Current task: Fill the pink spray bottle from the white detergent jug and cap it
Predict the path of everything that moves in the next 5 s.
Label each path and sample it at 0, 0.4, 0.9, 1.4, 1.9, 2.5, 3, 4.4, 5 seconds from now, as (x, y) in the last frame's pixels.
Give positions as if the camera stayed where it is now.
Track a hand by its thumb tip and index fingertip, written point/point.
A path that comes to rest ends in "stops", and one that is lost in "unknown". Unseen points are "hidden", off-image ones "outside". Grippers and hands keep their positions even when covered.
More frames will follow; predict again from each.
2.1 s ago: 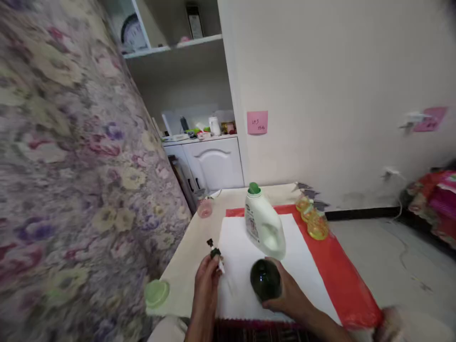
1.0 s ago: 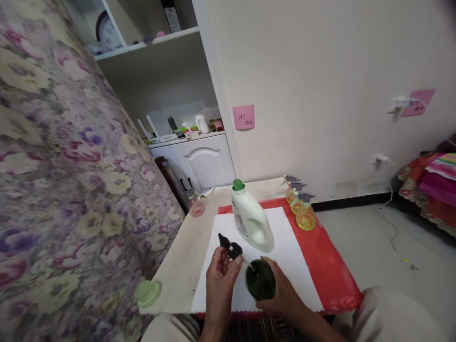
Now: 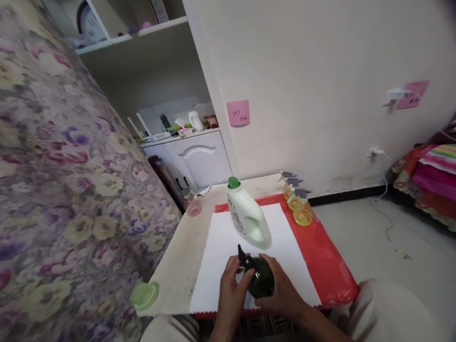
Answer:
right hand: (261, 303)/(260, 255) (262, 301)/(261, 256) (262, 304)/(260, 256) (260, 308)/(259, 258) (261, 307)/(257, 256) (259, 312)/(256, 258) (259, 310)/(257, 258) (261, 304)/(261, 255) (260, 310)/(256, 257)

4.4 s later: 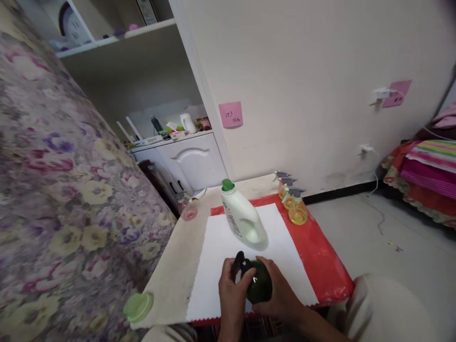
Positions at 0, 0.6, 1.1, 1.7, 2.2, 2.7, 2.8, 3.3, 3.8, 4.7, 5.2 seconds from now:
left hand: (253, 268)/(244, 264) (249, 270)/(248, 254) (250, 271)/(249, 256) (252, 269)/(248, 259) (253, 269)/(250, 255) (254, 268)/(249, 254) (253, 267)/(247, 255) (253, 267)/(249, 257) (254, 271)/(252, 259) (254, 270)/(255, 258) (255, 273)/(256, 262)

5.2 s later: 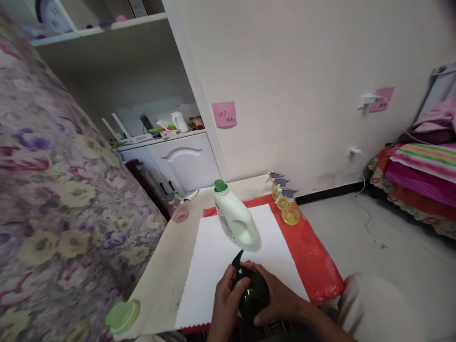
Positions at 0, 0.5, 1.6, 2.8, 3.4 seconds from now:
dark green round bottle: (254, 295) (254, 298) (255, 286) (253, 298) (286, 246)
black pump head with tube: (238, 265) (238, 267) (237, 263) (243, 267) (289, 222)
left hand: (248, 277)/(249, 265) (248, 278)/(251, 264) (247, 273)/(245, 264) (254, 280)/(254, 269) (237, 264)/(237, 255)
right hand: (257, 331)/(244, 266) (259, 335)/(245, 267) (251, 320)/(250, 260) (261, 335)/(247, 269) (281, 259)/(287, 229)

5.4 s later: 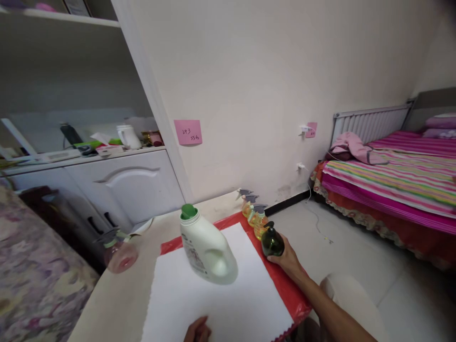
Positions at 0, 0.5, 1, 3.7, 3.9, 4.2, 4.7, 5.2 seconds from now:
pink spray bottle: (123, 257) (123, 257) (123, 257) (129, 310) outside outside outside outside
grey and green spray trigger head: (112, 238) (112, 238) (112, 238) (109, 294) (164, 333) (203, 328) (202, 322) (201, 325)

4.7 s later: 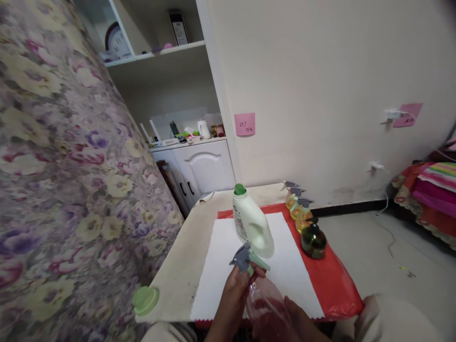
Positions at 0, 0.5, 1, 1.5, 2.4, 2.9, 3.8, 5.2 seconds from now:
pink spray bottle: (266, 304) (266, 304) (269, 306) (270, 304) (267, 299) (267, 298) (260, 296) (264, 290)
grey and green spray trigger head: (244, 257) (244, 259) (245, 262) (246, 259) (242, 255) (240, 253) (198, 232) (215, 255)
left hand: (248, 271)/(257, 271) (248, 275)/(255, 263) (255, 278)/(256, 267) (256, 273)/(257, 262) (254, 267)/(252, 258) (249, 265)/(249, 256) (212, 240)/(209, 228) (210, 253)/(211, 253)
right hand: (283, 299)/(256, 308) (285, 309)/(263, 288) (290, 318)/(265, 286) (290, 316)/(265, 285) (285, 315)/(266, 281) (282, 315)/(264, 284) (275, 324)/(267, 281) (274, 314)/(270, 276)

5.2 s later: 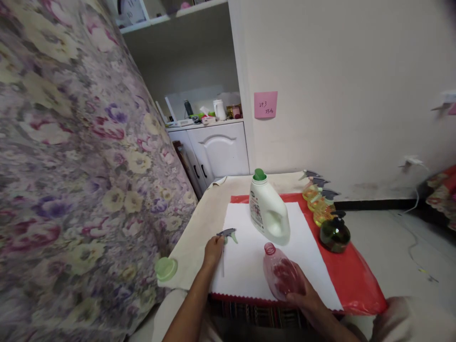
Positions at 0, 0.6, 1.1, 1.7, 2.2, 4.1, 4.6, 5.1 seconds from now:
pink spray bottle: (281, 274) (261, 257) (253, 257) (255, 256) (256, 256) (247, 258) stops
white detergent jug: (269, 209) (269, 209) (269, 209) (266, 208) (268, 204) hidden (326, 271) (322, 269)
left hand: (223, 232)/(224, 232) (253, 265)/(247, 244) (256, 266)/(245, 244) (256, 268)/(245, 243) (254, 270)/(245, 244) (253, 245)/(258, 237) stops
right hand: (290, 297)/(285, 261) (261, 278)/(267, 250) (268, 272)/(273, 248) (269, 213)/(275, 208) (268, 205)/(276, 205) unknown

